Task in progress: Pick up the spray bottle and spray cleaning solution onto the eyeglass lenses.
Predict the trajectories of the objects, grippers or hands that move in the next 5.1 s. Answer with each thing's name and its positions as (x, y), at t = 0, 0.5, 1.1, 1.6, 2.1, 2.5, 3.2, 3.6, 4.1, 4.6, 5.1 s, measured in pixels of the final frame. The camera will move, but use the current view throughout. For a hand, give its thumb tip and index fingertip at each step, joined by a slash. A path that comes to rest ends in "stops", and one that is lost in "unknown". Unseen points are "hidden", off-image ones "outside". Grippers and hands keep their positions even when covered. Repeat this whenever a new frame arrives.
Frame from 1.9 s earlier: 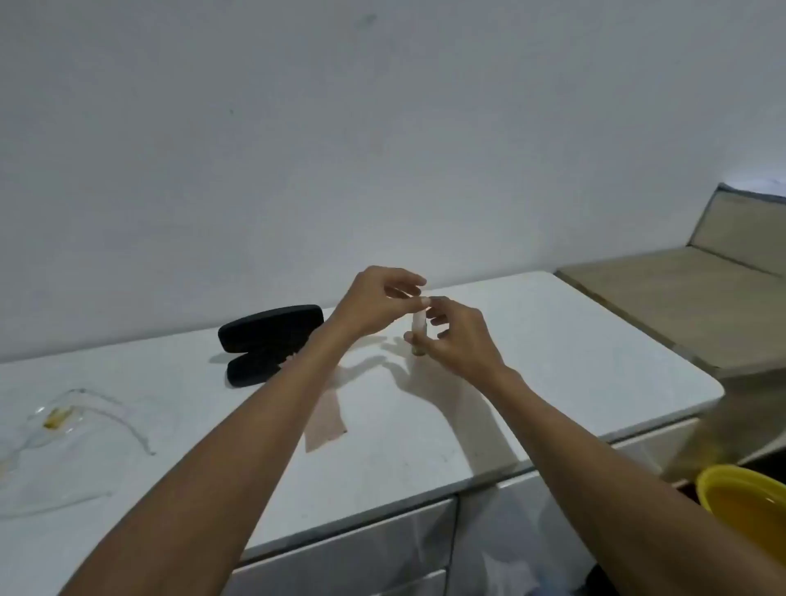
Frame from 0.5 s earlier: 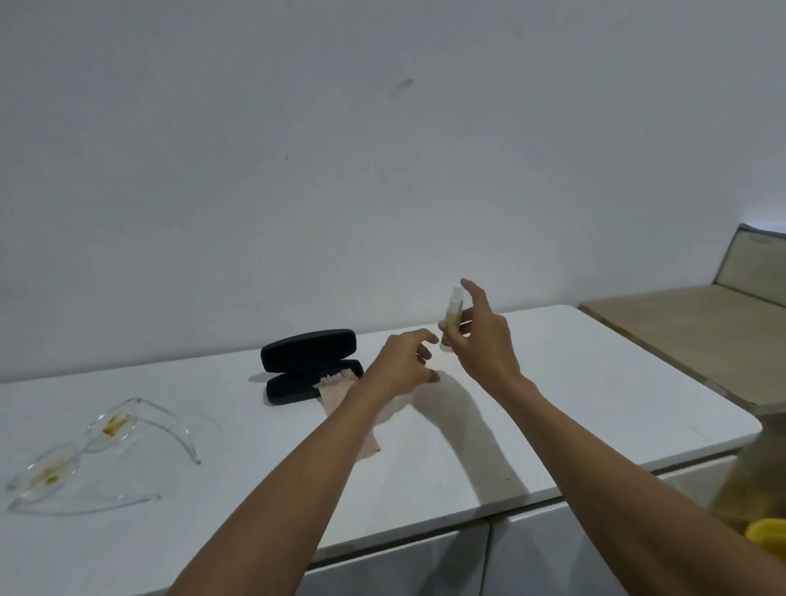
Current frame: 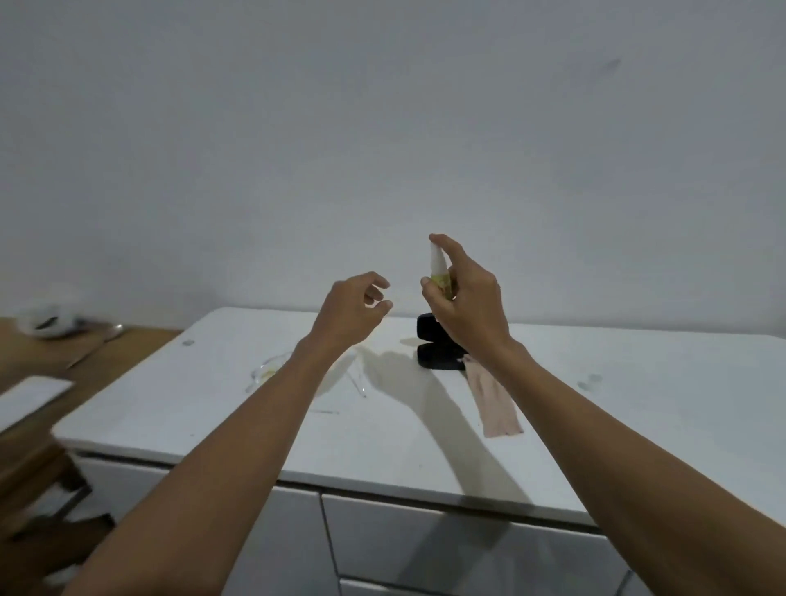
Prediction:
small spray bottle with green label: (440, 276) (341, 307) (416, 305) (359, 318) (356, 315) (360, 310) (334, 308) (318, 307) (352, 305) (357, 303) (321, 315)
clear-framed eyeglasses: (280, 369) (292, 364) (300, 328) (313, 303) (323, 298) (326, 297) (327, 296) (320, 297) (305, 280) (314, 278) (323, 271)
left hand: (388, 303)/(386, 292) (247, 391)/(259, 369) (254, 338)/(254, 329) (262, 310)/(259, 305) (270, 306)/(266, 302) (271, 305)/(267, 301) (271, 308)/(266, 303) (266, 307)/(260, 303) (249, 294)/(242, 288) (257, 290)/(250, 284) (268, 285)/(260, 280)
right hand: (430, 279)/(434, 238) (332, 309)/(327, 266) (406, 302)/(410, 268) (356, 319)/(345, 292) (348, 301)/(338, 271) (359, 302)/(351, 285) (307, 314)/(294, 277) (323, 302)/(317, 274) (352, 287)/(343, 272) (353, 285)/(348, 273) (316, 293)/(305, 286)

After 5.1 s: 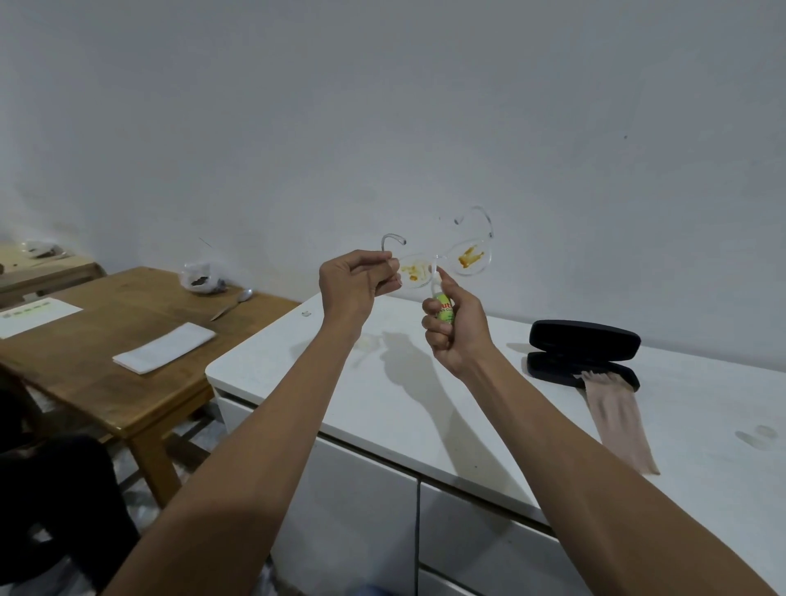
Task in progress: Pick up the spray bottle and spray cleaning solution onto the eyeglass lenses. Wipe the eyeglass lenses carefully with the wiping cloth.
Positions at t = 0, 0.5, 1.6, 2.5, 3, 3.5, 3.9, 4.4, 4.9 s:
small spray bottle with green label: (443, 306) (438, 311) outside outside stops
clear-framed eyeglasses: (440, 262) (435, 266) (586, 315) (562, 313) (548, 316) (538, 315) (550, 314) (541, 314) (548, 311)
beige wiping cloth: (620, 420) (620, 420) (620, 420) (624, 426) (610, 403) (595, 354) (580, 329) (565, 326) (572, 317)
left hand: (397, 270)/(391, 264) (391, 274)/(385, 268) (532, 310)/(528, 304) (512, 310)/(507, 304) (499, 315)/(494, 309) (487, 311)/(487, 306) (496, 311)/(492, 305) (491, 309)/(485, 302) (499, 305)/(492, 299)
right hand: (439, 283)/(430, 275) (440, 287)/(431, 275) outside (647, 424)/(621, 413) (610, 435)/(605, 432) (610, 341)/(612, 338) (579, 308)/(572, 320) (576, 310)/(563, 315) (594, 310)/(592, 300)

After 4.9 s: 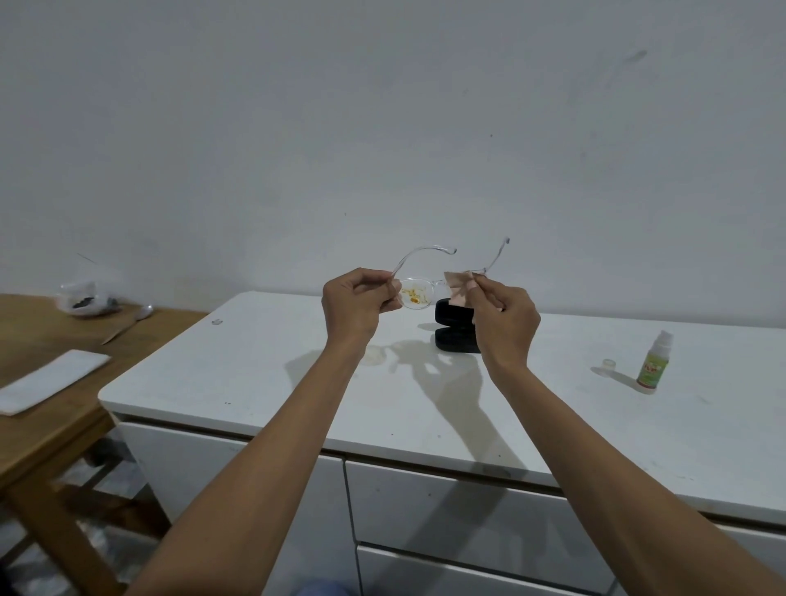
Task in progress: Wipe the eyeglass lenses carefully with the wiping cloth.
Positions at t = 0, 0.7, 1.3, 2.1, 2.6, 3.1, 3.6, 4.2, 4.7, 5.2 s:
clear-framed eyeglasses: (438, 286) (445, 288) (441, 288) (447, 290) (441, 289) (446, 288) (444, 294) (453, 291) (461, 294) (450, 296)
beige wiping cloth: (458, 289) (464, 291) (458, 287) (464, 290) (452, 295) (459, 288) (459, 299) (463, 297) (481, 289) (464, 305)
left hand: (397, 286)/(391, 281) (400, 291)/(398, 283) (396, 288)/(398, 281) (404, 297)/(405, 291) (396, 290)/(395, 284) (402, 295)/(401, 289) (400, 292)/(398, 290) (407, 289)/(406, 289) (414, 295)/(415, 295) (403, 294)/(402, 295)
right hand: (474, 281)/(473, 273) (476, 274)/(475, 273) (474, 281)/(473, 274) (483, 281)/(485, 274) (463, 290)/(459, 283) (466, 275)/(466, 272) (467, 287)/(465, 286) (470, 292)/(471, 290) (489, 281)/(493, 277) (470, 299)/(473, 295)

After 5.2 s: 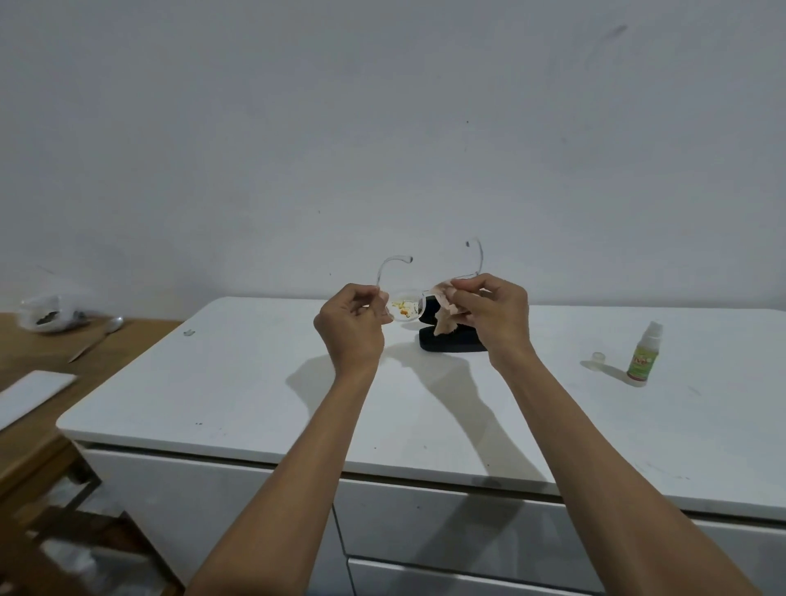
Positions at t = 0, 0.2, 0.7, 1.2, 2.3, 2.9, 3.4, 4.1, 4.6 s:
clear-framed eyeglasses: (430, 297) (425, 298) (437, 276) (424, 288) (423, 290) (419, 286) (416, 293) (418, 284) (409, 287)
beige wiping cloth: (445, 307) (451, 311) (452, 263) (432, 293) (438, 308) (443, 282) (430, 303) (388, 307) (381, 314)
left hand: (380, 298)/(379, 299) (377, 297)/(377, 298) (388, 283)/(390, 287) (375, 286)/(374, 292) (377, 283)/(377, 287) (371, 288)/(372, 292) (366, 290)/(367, 293) (368, 293)/(370, 293) (361, 298)/(364, 299)
right hand: (452, 299)/(454, 295) (461, 299)/(461, 295) (460, 256)/(465, 254) (440, 283)/(448, 281) (447, 283)/(451, 292) (449, 267)/(450, 266) (439, 290)/(439, 290) (394, 301)/(393, 294) (378, 304)/(378, 304)

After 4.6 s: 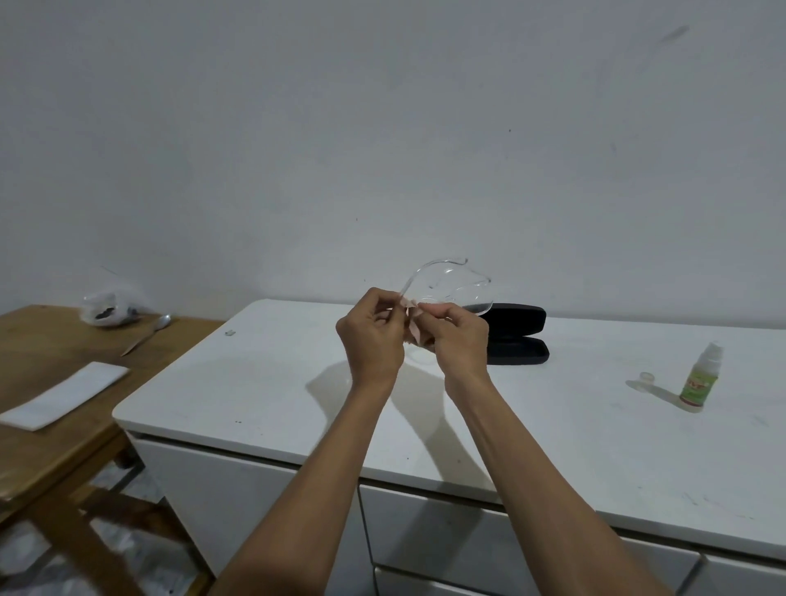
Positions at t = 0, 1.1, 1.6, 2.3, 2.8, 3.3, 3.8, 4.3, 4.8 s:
clear-framed eyeglasses: (447, 297) (438, 294) (442, 284) (442, 283) (439, 286) (440, 280) (426, 287) (376, 312) (333, 340)
beige wiping cloth: (418, 323) (409, 321) (412, 301) (416, 306) (411, 314) (417, 308) (399, 320) (412, 336) (430, 333)
left hand: (399, 306)/(402, 307) (387, 304)/(390, 303) (399, 293)/(398, 300) (393, 299)/(396, 303) (390, 304)/(395, 306) (397, 299)/(396, 305) (379, 302)/(379, 309) (331, 314)/(330, 313) (287, 346)/(293, 337)
right hand: (415, 314)/(415, 314) (419, 314)/(422, 318) (416, 291)/(417, 293) (428, 298)/(428, 289) (409, 315)/(401, 307) (425, 303)/(422, 296) (401, 314)/(395, 311) (423, 328)/(417, 324) (438, 323)/(434, 320)

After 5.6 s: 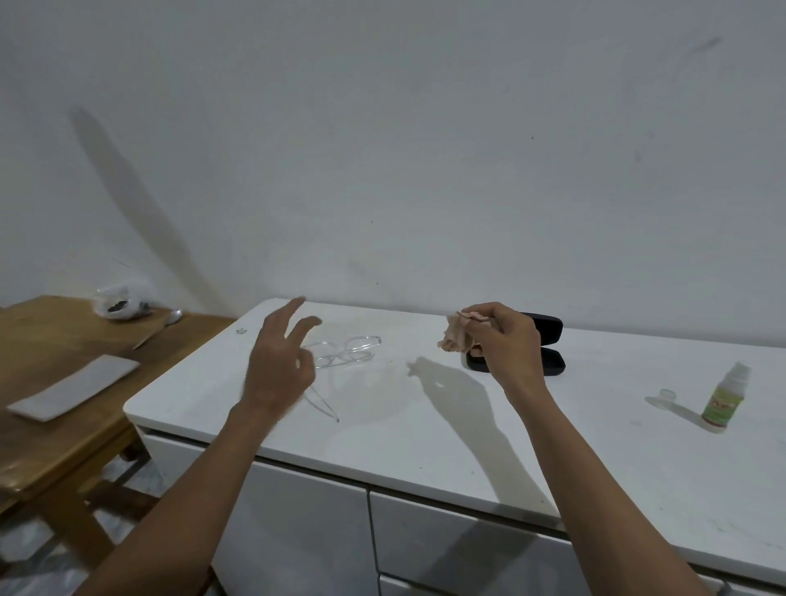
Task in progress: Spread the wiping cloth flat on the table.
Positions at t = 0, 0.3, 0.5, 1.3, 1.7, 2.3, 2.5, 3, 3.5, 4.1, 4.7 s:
beige wiping cloth: (459, 332) (485, 309) (528, 311) (566, 345) (588, 326) (559, 342) (567, 345) (546, 343) (531, 337) (530, 395) (520, 437)
left hand: (294, 351)/(314, 323) (471, 307)/(466, 302) (507, 303)/(508, 301) (574, 278)/(568, 277) (539, 280)/(538, 282) (545, 288)/(544, 289) (549, 279)/(541, 283) (547, 287)/(540, 286) (492, 295)/(495, 286) (490, 374)/(493, 371) (491, 378)/(480, 395)
right hand: (466, 323)/(463, 321) (499, 298)/(490, 293) (539, 294)/(530, 290) (581, 286)/(575, 287) (601, 285)/(609, 287) (570, 295)/(581, 295) (566, 294)/(576, 292) (574, 300)/(565, 288) (584, 293)/(576, 291) (587, 388)/(577, 390) (566, 394)/(568, 403)

